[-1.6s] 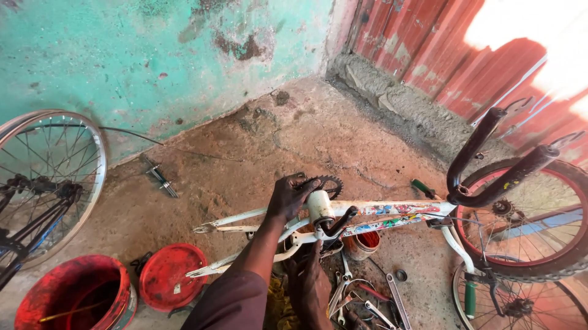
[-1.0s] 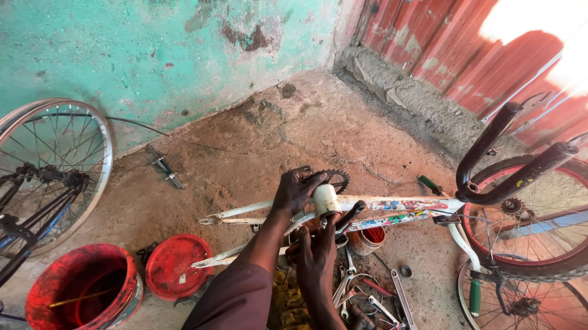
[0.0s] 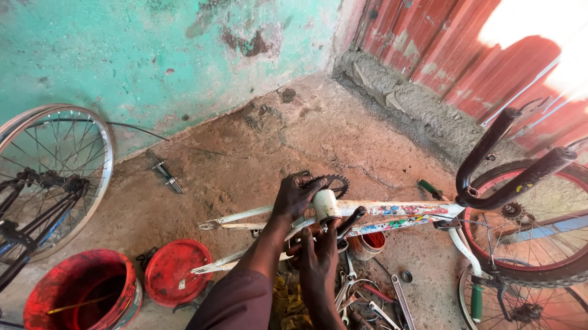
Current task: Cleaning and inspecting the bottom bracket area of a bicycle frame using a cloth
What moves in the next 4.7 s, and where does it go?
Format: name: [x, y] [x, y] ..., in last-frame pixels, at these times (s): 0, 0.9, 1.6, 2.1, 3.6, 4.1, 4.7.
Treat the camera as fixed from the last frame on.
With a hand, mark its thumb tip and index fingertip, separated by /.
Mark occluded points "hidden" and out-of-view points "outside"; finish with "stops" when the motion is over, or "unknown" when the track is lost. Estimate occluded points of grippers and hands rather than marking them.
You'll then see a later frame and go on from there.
right hand: [305, 232]/[336, 215] [287, 261]/[300, 251] [310, 217]/[301, 217] [285, 263]/[314, 240] [311, 220]/[315, 219] [295, 251]/[324, 226] [296, 234]/[340, 213]

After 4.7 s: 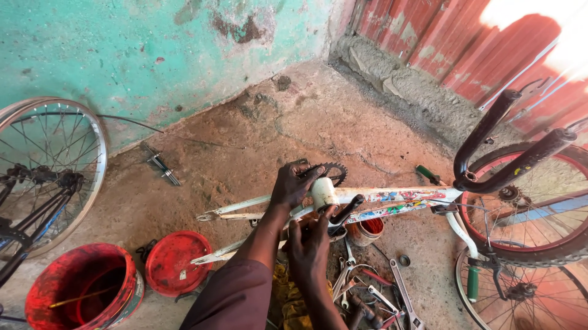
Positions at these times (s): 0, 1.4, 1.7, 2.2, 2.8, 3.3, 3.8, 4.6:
dirty yellow cloth: [287, 298] [287, 298] [287, 298] [287, 298] [287, 298] [287, 298] [287, 298] [310, 310]
left hand: [323, 171]/[309, 171] [322, 172]/[315, 176] [322, 173]/[314, 182] [322, 173]/[314, 177] [322, 175]/[313, 177] [322, 174]/[315, 182] [323, 173]/[314, 182] [290, 288]/[299, 311]
right hand: [294, 224]/[338, 202] [294, 234]/[333, 211] [309, 217]/[337, 206] [283, 240]/[315, 214] [318, 206]/[314, 197] [302, 231]/[334, 209] [296, 230]/[334, 210] [319, 301]/[321, 314]

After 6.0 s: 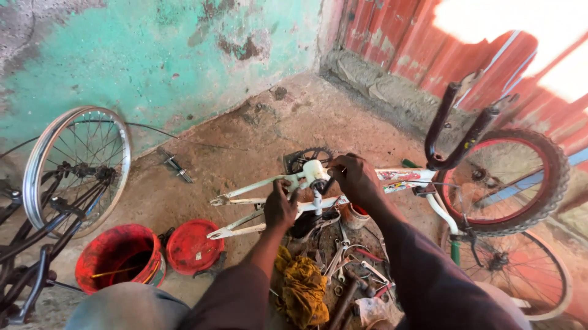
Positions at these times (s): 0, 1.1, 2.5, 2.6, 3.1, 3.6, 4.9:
dirty yellow cloth: [302, 286] [302, 286] [302, 286] [302, 286] [289, 299] [323, 232] [268, 305]
left hand: [298, 190]/[287, 185] [297, 186]/[285, 184] [278, 150]/[286, 163] [279, 149]/[286, 158] [280, 148]/[285, 159] [277, 172]/[274, 161] [275, 171]/[276, 170]
right hand: [332, 173]/[332, 169] [328, 177]/[332, 168] [359, 218]/[371, 201] [347, 241]/[350, 235] [281, 307]/[285, 284] [328, 243]/[343, 247] [270, 300]/[275, 291]

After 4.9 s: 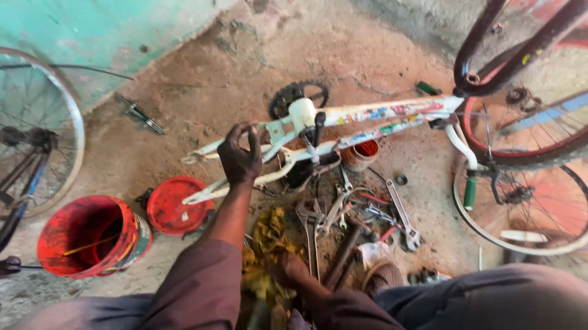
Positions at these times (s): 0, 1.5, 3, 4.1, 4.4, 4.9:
black crankset with chainring and pedal: [299, 98] [299, 98] [293, 106] [289, 109] [289, 109] [297, 109]
dirty yellow cloth: [268, 257] [247, 223] stops
left hand: [253, 129]/[255, 126] [254, 128]/[259, 124] [265, 108]/[268, 115] [264, 106]/[267, 122] [265, 105]/[267, 123] [294, 100]/[276, 103]
right hand: [268, 262]/[272, 252] [295, 218]/[286, 212] [324, 152]/[338, 148] [302, 162]/[301, 152] [301, 163]/[303, 152] [303, 166]/[296, 159]

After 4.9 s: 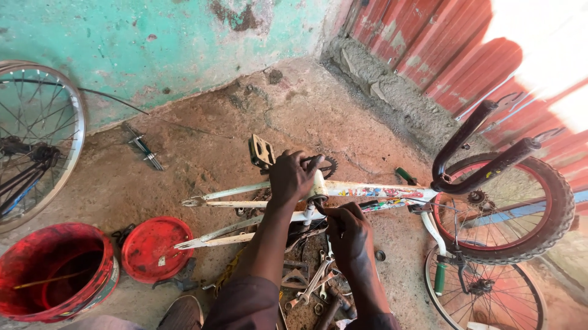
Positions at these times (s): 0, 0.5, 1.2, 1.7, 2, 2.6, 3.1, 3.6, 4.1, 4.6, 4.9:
black crankset with chainring and pedal: [319, 166] [322, 166] [299, 170] [317, 164] stops
thin metal pick tool: [322, 208] [323, 207] [330, 211] hidden hidden hidden [339, 213] [337, 213] [338, 209] [340, 212] [341, 222]
left hand: [321, 159]/[300, 158] [324, 164]/[311, 159] [336, 158]/[332, 158] [288, 166]/[297, 168] [292, 169]/[297, 171] [292, 162]/[291, 167] [294, 165]/[286, 164] [295, 166]/[293, 168] [292, 161]/[293, 169] [289, 160]/[296, 170] [299, 152]/[302, 150]
right hand: [330, 220]/[325, 212] [328, 215]/[324, 213] [337, 218]/[332, 212] [394, 200]/[401, 189] [347, 195]/[351, 183] [361, 202]/[359, 194] [341, 220]/[344, 218] [340, 221]/[342, 220] [340, 216]/[341, 214] [346, 222]/[345, 216] [341, 233]/[341, 239]

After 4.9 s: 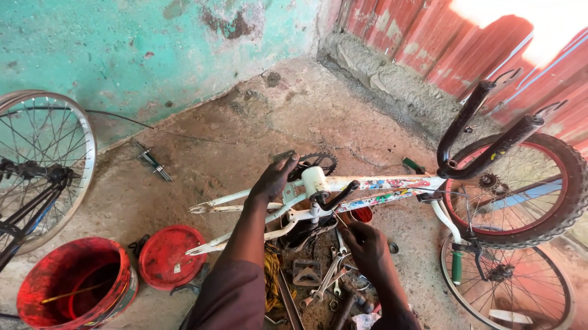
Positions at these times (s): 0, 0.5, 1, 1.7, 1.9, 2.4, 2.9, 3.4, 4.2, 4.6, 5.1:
thin metal pick tool: [341, 221] [324, 229] [330, 213] [330, 210] [332, 208] [334, 211] [335, 211] [334, 211] [333, 209] [365, 239] hidden
left hand: [293, 156]/[298, 153] [302, 165]/[293, 162] [294, 150]/[287, 147] [279, 165]/[258, 119] [273, 160]/[266, 174] [290, 138]/[299, 144] [284, 139]/[296, 147] [286, 140]/[298, 150] [286, 140]/[298, 148] [282, 142]/[283, 153] [259, 171]/[262, 179]
right hand: [342, 232]/[342, 238] [325, 245]/[320, 239] [331, 225]/[325, 220] [336, 217]/[329, 212] [336, 214]/[329, 211] [334, 220]/[332, 218] [338, 222]/[331, 220] [338, 218]/[329, 214] [334, 218]/[328, 217] [364, 240]/[358, 243] [342, 280]/[341, 277]

